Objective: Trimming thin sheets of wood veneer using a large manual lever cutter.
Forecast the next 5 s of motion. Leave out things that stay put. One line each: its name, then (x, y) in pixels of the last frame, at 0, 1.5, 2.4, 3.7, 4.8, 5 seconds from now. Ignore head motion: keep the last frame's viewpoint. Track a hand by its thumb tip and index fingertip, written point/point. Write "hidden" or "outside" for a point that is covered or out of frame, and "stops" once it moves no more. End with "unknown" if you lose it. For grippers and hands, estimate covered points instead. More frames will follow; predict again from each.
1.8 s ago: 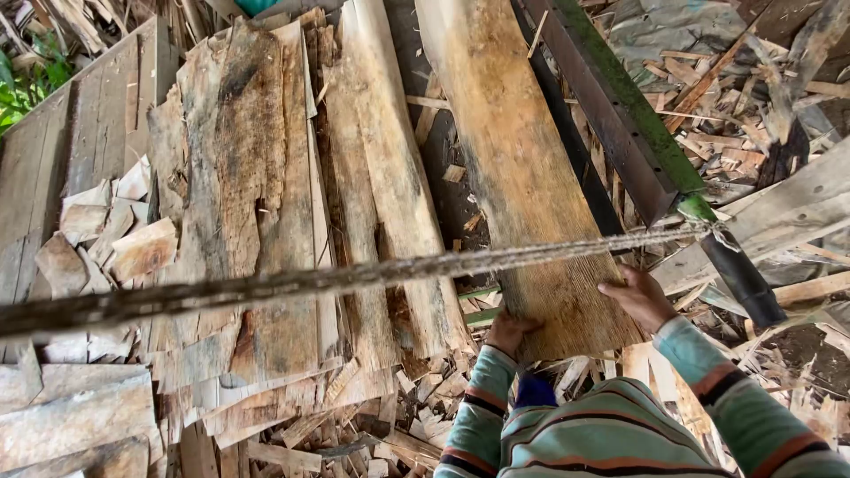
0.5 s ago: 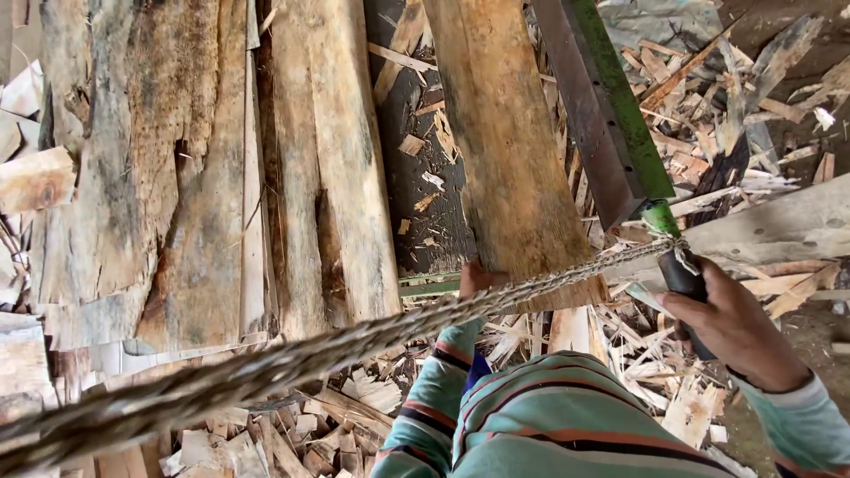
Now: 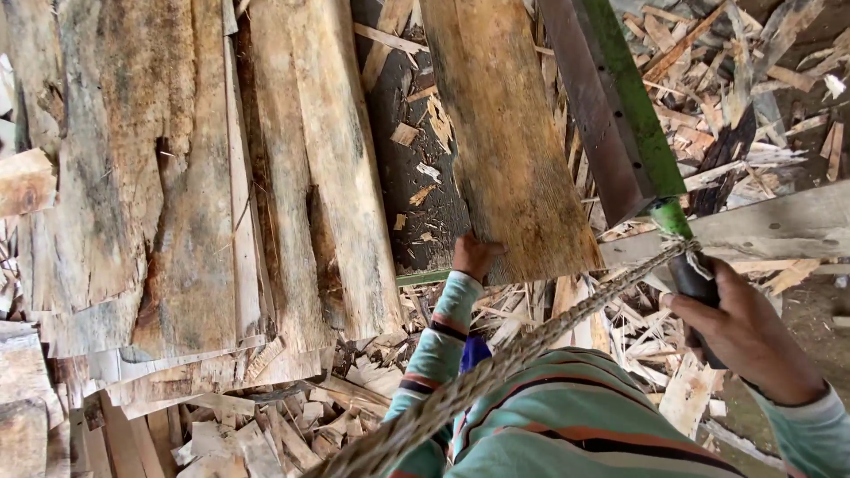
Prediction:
long golden-brown veneer sheet: (502, 113) (490, 154) (483, 136) (506, 157) (494, 154) (494, 155)
green cutter lever with blade and black handle: (614, 117) (612, 128) (612, 128) (610, 120) (613, 127) (586, 140)
left hand: (504, 246)/(495, 236) (480, 310)/(473, 295) (468, 288)/(479, 273) (497, 306)/(502, 297) (491, 288)/(486, 271) (490, 287)/(485, 269)
right hand: (661, 298)/(677, 275) (538, 302)/(549, 274) (489, 341)/(495, 319) (665, 304)/(661, 293) (664, 310)/(667, 305) (628, 315)/(632, 302)

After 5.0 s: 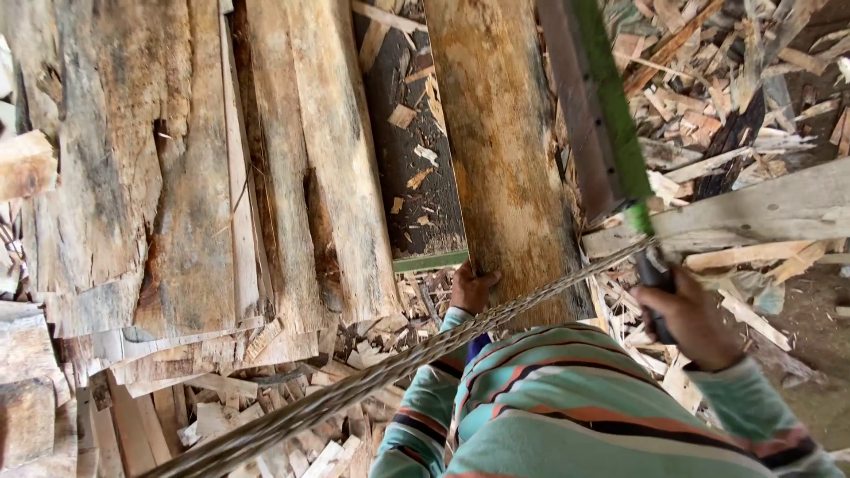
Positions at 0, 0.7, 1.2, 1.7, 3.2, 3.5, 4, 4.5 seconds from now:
long golden-brown veneer sheet: (502, 139) (505, 108) (508, 107) (473, 103) (401, 166) (399, 178) (389, 165) (380, 203)
green cutter lever with blade and black handle: (595, 119) (597, 126) (584, 138) (601, 108) (608, 104) (597, 112) stops
left hand: (496, 272)/(492, 255) (499, 212)/(493, 195) (500, 208)/(493, 191) (466, 227)/(466, 213) (334, 354)/(351, 332) (334, 350)/(345, 330) (324, 333)/(338, 319) (415, 329)/(410, 323)
right hand: (637, 293)/(640, 280) (628, 291)/(642, 283) (605, 294)/(623, 281) (631, 278)/(652, 276) (658, 278)/(697, 258) (663, 279)/(685, 278) (450, 301)/(445, 301) (474, 313)/(484, 282)

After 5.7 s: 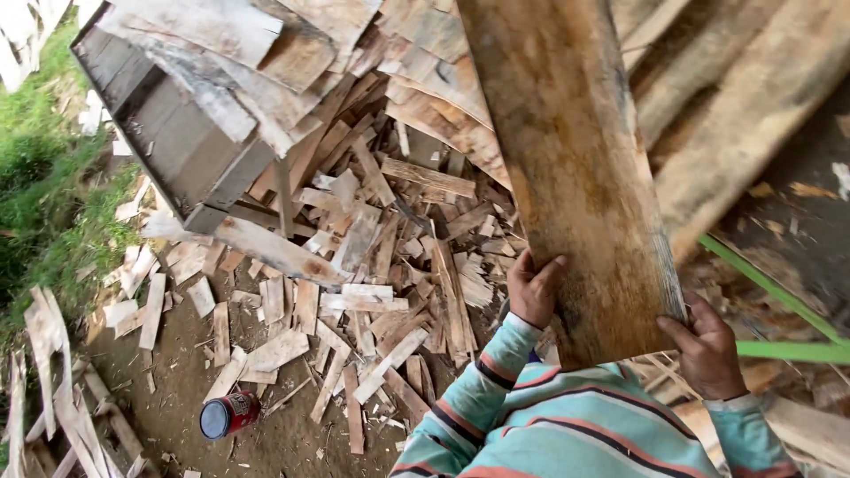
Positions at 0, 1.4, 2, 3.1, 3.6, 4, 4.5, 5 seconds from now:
split veneer sheet with a dark slot: (730, 93) (772, 79) (787, 105) outside outside outside outside outside
left hand: (562, 258)/(561, 249) (584, 230)/(577, 197) (616, 227)/(611, 204) (656, 257)/(629, 234) (624, 245)/(618, 230) (617, 258)/(615, 250) (644, 282)/(654, 290) (666, 342)/(671, 279)
right hand: (664, 320)/(667, 289) (640, 283)/(698, 257) (681, 302)/(742, 284) outside (843, 405)/outside (845, 401)/outside outside (831, 377)/(836, 374)

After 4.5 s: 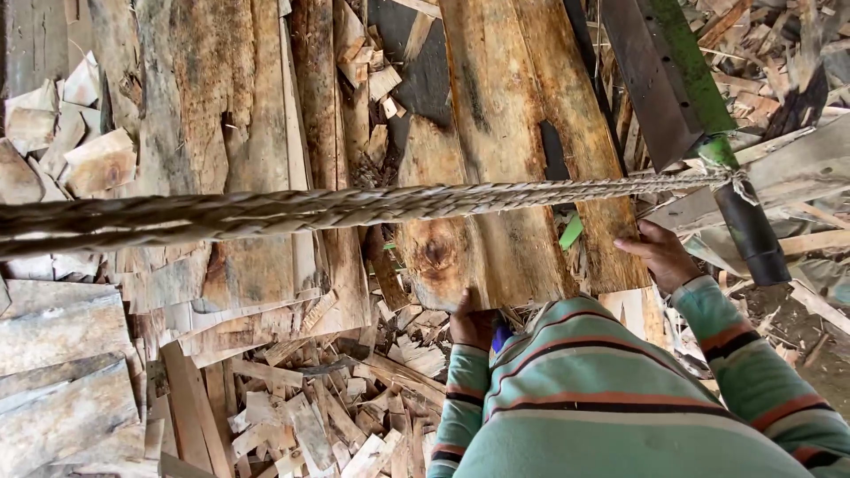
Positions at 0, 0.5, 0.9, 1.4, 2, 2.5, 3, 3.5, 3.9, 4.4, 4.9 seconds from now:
split veneer sheet with a dark slot: (511, 133) (512, 140) (521, 130) (528, 94) (505, 139) (509, 144) (539, 159) (552, 148) (509, 153) (534, 166) (572, 159)
left hand: (465, 291)/(479, 286) (509, 322)/(466, 285) (516, 301)/(507, 254) (581, 285)/(590, 262) (551, 325)/(557, 324) (436, 264)/(430, 255) (480, 176)/(475, 144) (446, 189)/(450, 178) (446, 221)/(448, 206) (461, 245)/(464, 223) (478, 253)/(484, 222)
right hand: (619, 240)/(612, 226) (601, 236)/(605, 227) (581, 208)/(578, 180) (434, 194)/(452, 181) (603, 257)/(616, 244) (628, 292)/(627, 267) (612, 295)/(601, 285) (622, 293)/(610, 282) (628, 302)/(619, 296) (674, 315)/(663, 299) (747, 310)/(737, 291)

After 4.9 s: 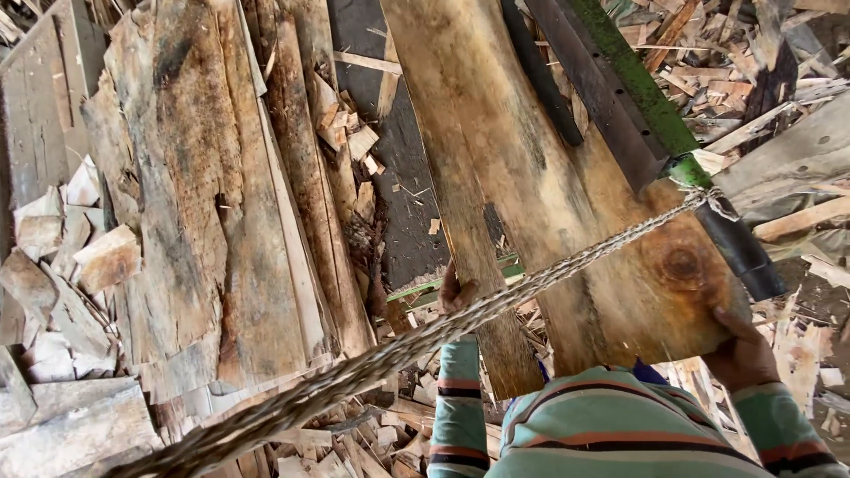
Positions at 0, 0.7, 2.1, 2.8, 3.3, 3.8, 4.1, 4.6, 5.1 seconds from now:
split veneer sheet with a dark slot: (525, 186) (498, 156) (497, 149) (502, 142) (497, 111) (495, 107) (493, 109) (482, 132) (485, 168)
green cutter lever with blade and black handle: (618, 93) (609, 91) (608, 72) (591, 105) (614, 81) (616, 74) (584, 116) (612, 85) (601, 112)
left hand: (451, 290)/(453, 258) (475, 252)/(460, 227) (476, 250)/(462, 232) (475, 231)/(467, 221) (472, 194)/(457, 179) (471, 195)/(454, 178) (474, 192)/(461, 175) (454, 215)/(447, 199) (457, 302)/(460, 285)
right hand: (719, 309)/(707, 291) (680, 247)/(691, 236) (702, 224)/(702, 214) (662, 260)/(667, 240) (699, 249)/(709, 241) (692, 230)/(701, 225) (637, 271)/(650, 265) (713, 222)/(703, 240) (576, 299)/(590, 293)

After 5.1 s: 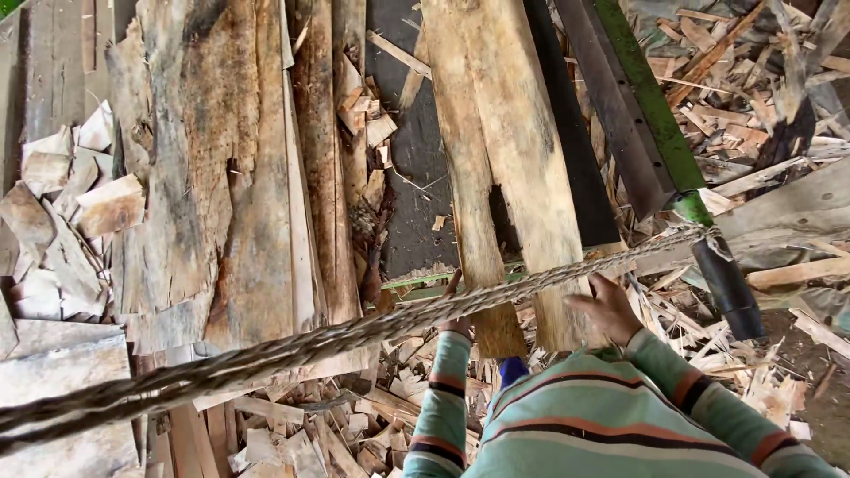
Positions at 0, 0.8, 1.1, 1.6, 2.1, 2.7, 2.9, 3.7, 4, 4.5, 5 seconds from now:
split veneer sheet with a dark slot: (499, 159) (487, 125) (501, 151) (510, 154) (523, 159) (525, 116) (526, 114) (521, 116) (513, 123) (478, 151) (473, 164)
green cutter lever with blade and black handle: (631, 113) (631, 113) (631, 113) (631, 113) (631, 113) (620, 104) (618, 101) (611, 124) (632, 114) (628, 122) (632, 128)
left hand: (452, 286)/(457, 271) (470, 240)/(494, 237) (466, 239)/(476, 238) (473, 237)/(482, 225) (499, 252)/(492, 228) (504, 213)/(491, 190) (503, 199)/(490, 177) (497, 197)/(489, 180) (488, 207)/(483, 189) (448, 250)/(440, 232) (416, 268)/(407, 254)
right hand: (568, 297)/(583, 294) (489, 274)/(474, 236) (516, 298)/(515, 269) (602, 286)/(602, 278) (616, 293)/(616, 284) (667, 264)/(681, 243) (666, 262)/(682, 240) (648, 280)/(668, 274) (666, 259)/(693, 257) (675, 268)/(698, 262) (679, 254)/(709, 246)

